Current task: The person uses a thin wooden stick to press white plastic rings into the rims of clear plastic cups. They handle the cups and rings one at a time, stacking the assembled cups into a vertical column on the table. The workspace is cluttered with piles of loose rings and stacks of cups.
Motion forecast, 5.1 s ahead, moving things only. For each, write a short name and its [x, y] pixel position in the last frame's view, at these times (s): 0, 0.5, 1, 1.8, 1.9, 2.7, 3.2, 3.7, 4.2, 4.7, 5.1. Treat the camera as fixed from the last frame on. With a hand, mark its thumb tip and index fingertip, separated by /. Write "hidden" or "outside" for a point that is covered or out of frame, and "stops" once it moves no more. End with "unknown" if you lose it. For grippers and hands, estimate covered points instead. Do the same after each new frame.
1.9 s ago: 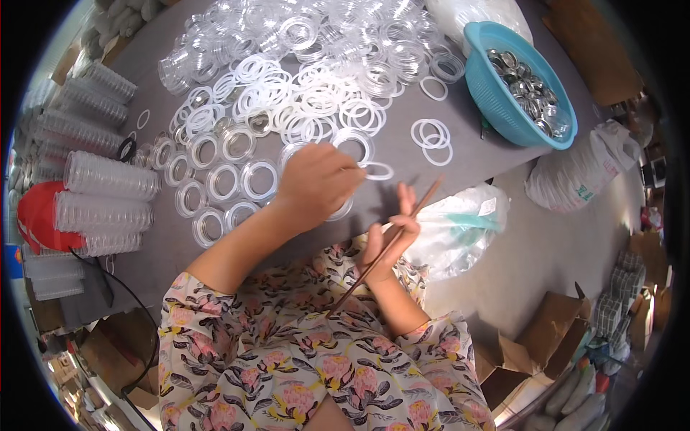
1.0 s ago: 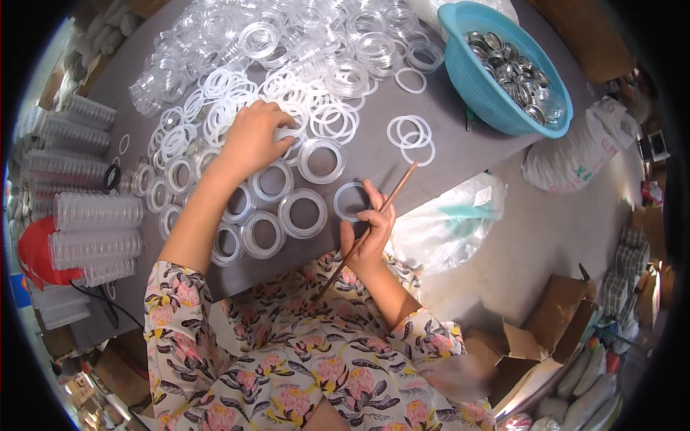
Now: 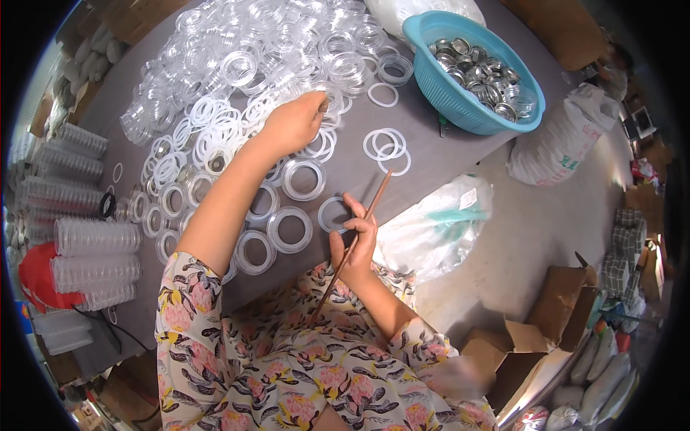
thin wooden stick: [353, 246] [357, 251] [261, 307] [253, 308] [256, 309] [183, 234] outside [385, 243] [310, 242] [306, 236] [320, 221]
white plastic ring: [230, 218] [207, 270] [193, 312] [186, 313] [187, 312] [182, 309] [182, 309] [182, 309] [180, 283] [182, 270] [184, 261]
clear plastic cup rim: [332, 105] [288, 201] [216, 317] [186, 314] [187, 314] [181, 310] [181, 310] [181, 310] [179, 284] [177, 265] [184, 261]
clear plastic cup rim: [218, 262] [218, 262] [218, 262] [218, 262] [218, 262] [218, 262] [218, 262] [218, 262] [209, 257] [196, 246] [186, 244]
clear plastic cup rim: [253, 252] [253, 252] [253, 252] [253, 252] [253, 252] [253, 252] [253, 252] [253, 252] [248, 245] [235, 234] [231, 232]
left hand: [319, 114]/[322, 106] [257, 181]/[267, 172] [196, 307]/[199, 303] [202, 308]/[197, 307] [204, 307]/[199, 307] [216, 305]/[173, 291] [219, 304]/[175, 293] [235, 286]/[178, 272] [249, 271]/[206, 246] [238, 254]/[193, 230] [215, 256]/[166, 238]
right hand: [331, 231]/[349, 225] [311, 250]/[348, 239] [244, 327]/[245, 306] [237, 321]/[236, 313] [239, 318]/[238, 309] [216, 269]/[162, 213] unknown

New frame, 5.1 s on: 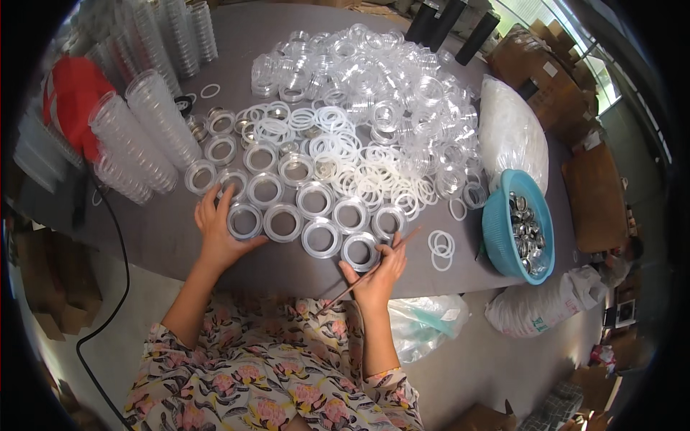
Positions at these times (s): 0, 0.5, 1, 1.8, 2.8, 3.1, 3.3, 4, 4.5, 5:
thin wooden stick: [372, 268] [374, 288] [370, 288] [361, 288] [315, 288] [313, 270] [337, 292] [332, 287] stops
clear plastic cup rim: hidden [260, 71] [258, 70] [264, 145] [273, 256] [273, 242] stops
clear plastic cup rim: hidden hidden hidden [289, 166] [309, 273] stops
clear plastic cup rim: hidden hidden hidden hidden hidden hidden hidden [261, 90] [255, 230] [242, 258]
left hand: [261, 236]/[232, 187] [267, 91]/[248, 72] [264, 94]/[259, 76] [278, 192]/[272, 157] [258, 281]/[263, 269] [255, 264]/[265, 254] [259, 209]/[271, 193] [252, 97]/[251, 88] [242, 255]/[243, 244] [234, 278]/[236, 269]
right hand: [340, 262]/[379, 248] [351, 270]/[383, 268] unknown

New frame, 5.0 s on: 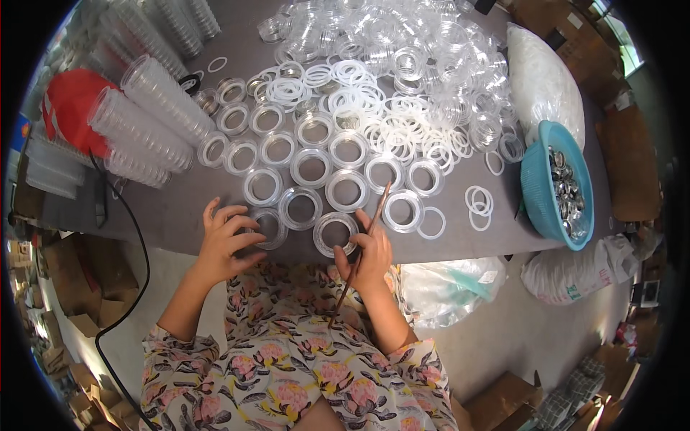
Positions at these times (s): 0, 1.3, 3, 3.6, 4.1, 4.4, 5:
clear plastic cup rim: [266, 227] [267, 227] [264, 228] [238, 223] stops
white plastic ring: hidden hidden hidden hidden [300, 89] [311, 82] [226, 210]
left hand: [259, 250]/[260, 239] [286, 94]/[287, 88] [268, 250]/[268, 235] [236, 231]/[225, 207] [307, 98]/[308, 88] [311, 85]/[310, 81] [207, 210]/[209, 201]
right hand: [337, 245]/[355, 237] [336, 245]/[352, 241] [352, 242]/[363, 241] [352, 241]/[364, 241] [343, 246]/[355, 244] [342, 247]/[352, 246] [349, 242]/[361, 241]

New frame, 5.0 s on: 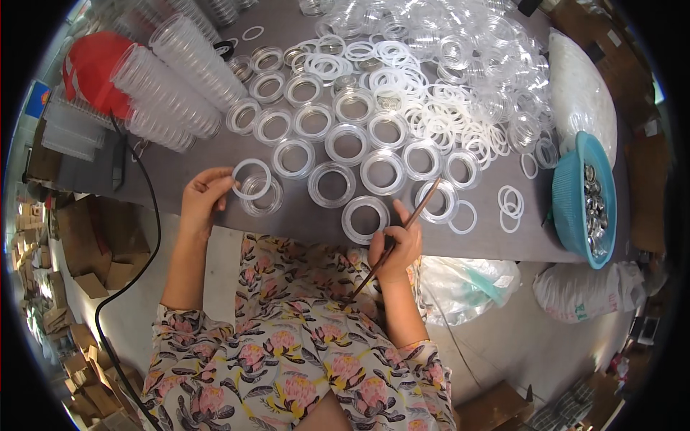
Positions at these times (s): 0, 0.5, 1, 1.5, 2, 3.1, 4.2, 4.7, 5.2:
thin wooden stick: [397, 239] [397, 239] [390, 239] [384, 241] [384, 239] [389, 240] [376, 237] stops
white plastic ring: [251, 179] [261, 192] [256, 190] stops
clear plastic cup rim: hidden hidden hidden hidden [335, 37] [300, 199] [294, 200] stops
white plastic ring: hidden hidden hidden hidden hidden hidden [360, 96] [336, 175] [335, 176]
left hand: [230, 178]/[233, 169] [242, 192]/[239, 183] [329, 59]/[327, 47] [325, 34]/[332, 9] [333, 46]/[331, 28] [287, 227]/[295, 215] [344, 96]/[339, 89] [320, 169]/[320, 157] [325, 170]/[323, 161]
right hand: [377, 226]/[390, 226] [379, 225]/[391, 224] [370, 228]/[381, 228] [366, 232]/[377, 231] [367, 231]/[378, 228] [353, 233]/[382, 224] [342, 235]/[372, 224] stops

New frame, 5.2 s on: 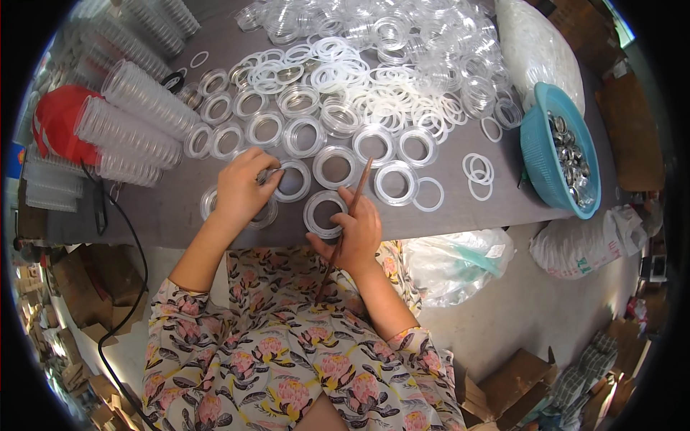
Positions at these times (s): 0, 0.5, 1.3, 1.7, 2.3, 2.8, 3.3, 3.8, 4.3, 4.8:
thin wooden stick: [345, 228] [343, 231] [341, 233] [340, 232] [375, 249] [350, 250] [348, 244] stops
clear plastic cup rim: hidden hidden hidden [281, 37] [361, 155] [178, 208] [198, 193] stops
white plastic ring: hidden hidden hidden [288, 45] [350, 146] [186, 226] [194, 208] [190, 193] stops
left hand: [281, 176]/[277, 168] [329, 94]/[330, 84] [287, 47]/[285, 45] [282, 37]/[281, 33] [340, 133]/[344, 120] [177, 230]/[174, 229] [207, 208]/[202, 203] [176, 195]/[178, 193] [180, 193]/[178, 193] [193, 197]/[183, 187]
right hand: [312, 231]/[336, 217] [310, 233]/[335, 219] [308, 236]/[333, 225] [308, 236]/[333, 224] [343, 235]/[365, 234] [326, 239]/[341, 233] [328, 226]/[345, 222] [323, 228]/[340, 226] stops

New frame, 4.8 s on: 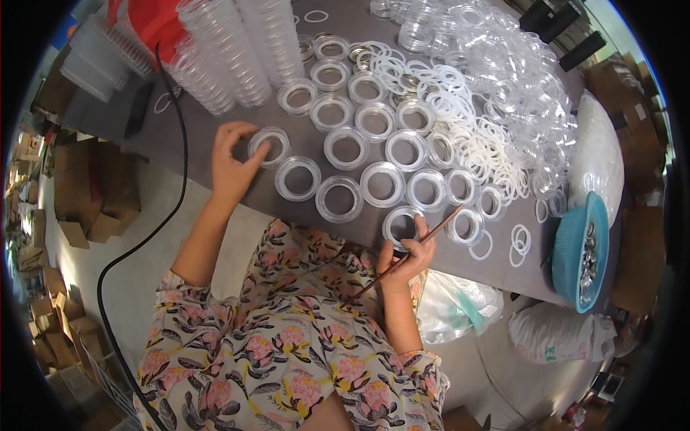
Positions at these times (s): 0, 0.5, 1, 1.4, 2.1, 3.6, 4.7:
thin wooden stick: [408, 254] [404, 254] [400, 251] [403, 252] [406, 261] [491, 263] [490, 270]
white plastic ring: hidden [435, 102] [438, 96] [338, 192] stops
left hand: [267, 148]/[261, 133] [428, 111]/[429, 102] [435, 101]/[432, 94] [314, 205]/[328, 197] [332, 228]/[346, 214] [401, 264]/[403, 230] [401, 261]/[399, 211]
right hand: [388, 236]/[404, 242] [383, 235]/[399, 239] [378, 236]/[393, 240] [382, 237]/[398, 239] [396, 241]/[410, 239] [490, 236]/[454, 267] [479, 230]/[442, 263]

